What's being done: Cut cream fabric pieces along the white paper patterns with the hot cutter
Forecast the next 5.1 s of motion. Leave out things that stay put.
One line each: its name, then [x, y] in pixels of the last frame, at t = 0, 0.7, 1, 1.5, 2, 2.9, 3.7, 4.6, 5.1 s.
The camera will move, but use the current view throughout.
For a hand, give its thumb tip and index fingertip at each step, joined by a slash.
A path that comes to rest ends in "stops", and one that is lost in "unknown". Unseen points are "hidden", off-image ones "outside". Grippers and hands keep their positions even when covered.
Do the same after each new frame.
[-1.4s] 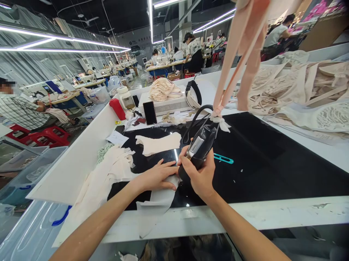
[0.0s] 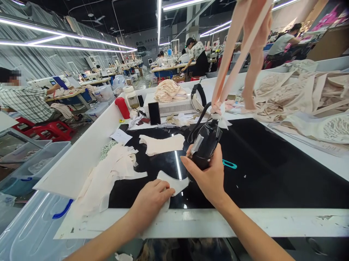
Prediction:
black electric hot cutter: [205, 146] [213, 160] [225, 167] [230, 167] [207, 144] [200, 142] [211, 146] [204, 149] [208, 153]
cream fabric piece: [165, 192] [166, 191] [168, 194] [170, 196] [173, 196] [173, 196] [172, 197] [169, 195] [169, 195]
left hand: [169, 193]/[174, 194] [169, 177]/[177, 175] [169, 181]/[177, 178] [170, 183]/[177, 179] [172, 183]/[179, 179] [172, 182]/[178, 179] [172, 183]/[178, 178] [173, 191]/[180, 189] [170, 191]/[180, 190]
right hand: [181, 157]/[198, 151] [190, 168]/[201, 152] [200, 172]/[210, 157] [203, 173]/[213, 158] [188, 147]/[200, 136] [182, 147]/[193, 138] [190, 150]/[201, 140] [184, 154]/[195, 146] [187, 157]/[198, 148]

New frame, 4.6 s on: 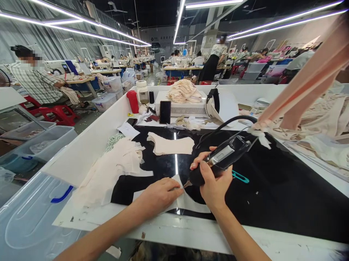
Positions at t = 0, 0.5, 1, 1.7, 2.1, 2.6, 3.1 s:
black electric hot cutter: [222, 157] [227, 163] [252, 173] [269, 184] [255, 174] [242, 169] [231, 165]
cream fabric piece: [172, 198] [172, 198] [170, 196] [166, 193] stops
left hand: [176, 194]/[184, 194] [174, 194]/[184, 194] [181, 199]/[187, 197] [184, 207]/[189, 204] stops
right hand: [199, 159]/[210, 152] [202, 163]/[214, 155] [220, 172]/[232, 161] [224, 183]/[239, 171] [216, 173]/[228, 163] [210, 169]/[222, 160] [205, 165]/[215, 156]

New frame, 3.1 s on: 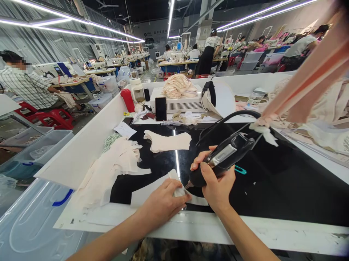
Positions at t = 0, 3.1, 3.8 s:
black electric hot cutter: [222, 157] [254, 140] [254, 140]
cream fabric piece: [165, 189] [163, 176] [171, 144]
left hand: [183, 203]/[191, 196] [160, 151]/[158, 159] [158, 137]/[156, 138]

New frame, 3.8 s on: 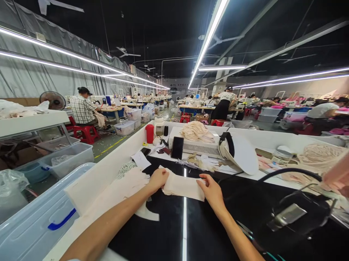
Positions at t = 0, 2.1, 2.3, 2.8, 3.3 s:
cream fabric piece: hidden [148, 211] [165, 222] [173, 237] outside
left hand: [172, 174]/[169, 175] [150, 205]/[152, 211] [168, 248]/[168, 254] [161, 221]/[164, 228] [170, 237]/[170, 236]
right hand: [198, 180]/[199, 177] [167, 229]/[161, 232] [165, 228]/[164, 235] [173, 232]/[170, 227] [167, 245]/[161, 236]

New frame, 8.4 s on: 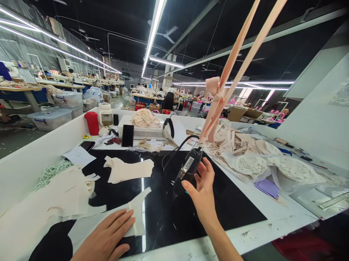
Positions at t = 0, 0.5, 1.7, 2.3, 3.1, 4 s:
black electric hot cutter: [188, 170] [181, 168] [171, 192] stops
cream fabric piece: [111, 225] [110, 226] [119, 224] stops
left hand: [130, 243]/[139, 219] [129, 240]/[138, 218] [147, 243]/[146, 236] [147, 234]/[148, 235] [147, 225]/[146, 227] [143, 235]/[148, 232]
right hand: [182, 179]/[202, 160] [169, 172]/[176, 166] [160, 200]/[169, 184] stops

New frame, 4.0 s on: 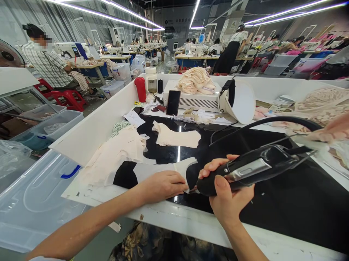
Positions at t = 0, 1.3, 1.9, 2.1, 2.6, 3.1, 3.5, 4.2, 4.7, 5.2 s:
black electric hot cutter: [246, 170] [244, 165] [247, 167] [242, 167] [240, 166] [237, 167] [271, 159] [252, 152] [254, 152] [258, 153]
cream fabric piece: [164, 174] [163, 174] [164, 173] [164, 174] [163, 173] [163, 173] [162, 183] [158, 182] stops
left hand: [185, 192]/[189, 191] [184, 191]/[187, 190] [184, 192]/[187, 190] [184, 192]/[187, 189] [183, 192]/[187, 190] [183, 191]/[186, 187] [176, 211]/[179, 209] [190, 192]/[195, 184] [190, 192]/[193, 181] [190, 192]/[194, 181]
right hand: [212, 171]/[228, 159] [214, 166]/[228, 154] [213, 167]/[228, 156] [210, 167]/[225, 157] [211, 167]/[225, 156] [208, 167]/[222, 157] [234, 158]/[252, 149] [220, 155]/[235, 150] [221, 155]/[237, 150] [227, 153]/[243, 145]

